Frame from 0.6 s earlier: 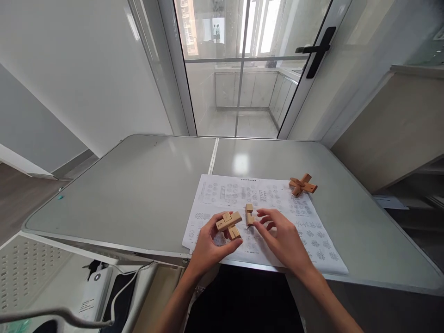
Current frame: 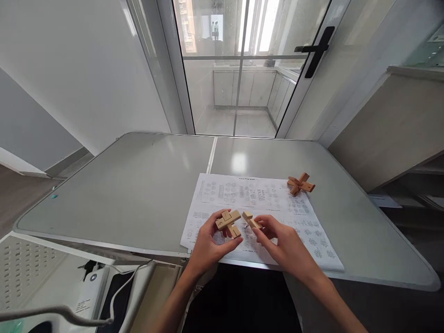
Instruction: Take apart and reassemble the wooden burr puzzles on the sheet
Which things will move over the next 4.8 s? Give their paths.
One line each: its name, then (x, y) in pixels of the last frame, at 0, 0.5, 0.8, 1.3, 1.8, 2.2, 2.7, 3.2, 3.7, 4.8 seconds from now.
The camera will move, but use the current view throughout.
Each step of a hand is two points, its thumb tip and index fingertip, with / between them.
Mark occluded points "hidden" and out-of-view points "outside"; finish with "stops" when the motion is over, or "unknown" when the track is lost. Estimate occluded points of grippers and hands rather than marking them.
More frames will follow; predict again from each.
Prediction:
light wooden burr puzzle: (229, 223) (236, 229) (237, 230) (241, 238) (240, 235) (241, 239) (242, 243) (255, 230) (315, 204) (314, 202)
notched light wooden puzzle piece: (250, 221) (250, 229) (249, 232) (248, 238) hidden hidden hidden hidden hidden hidden
left hand: (242, 239)/(231, 213) (246, 247)/(241, 219) (246, 249)/(243, 221) (245, 253)/(248, 228) (249, 253)/(247, 225) (248, 261)/(248, 227) (246, 260)/(247, 228) (247, 253)/(242, 215) (243, 241)/(244, 228) (239, 233)/(242, 230)
right hand: (254, 229)/(252, 224) (257, 235)/(248, 228) (256, 238)/(246, 231) (256, 242)/(241, 234) (251, 246)/(240, 242) (254, 236)/(248, 233) (251, 232)/(251, 249) (266, 224)/(264, 235) (325, 203)/(328, 209) (298, 225)/(296, 229)

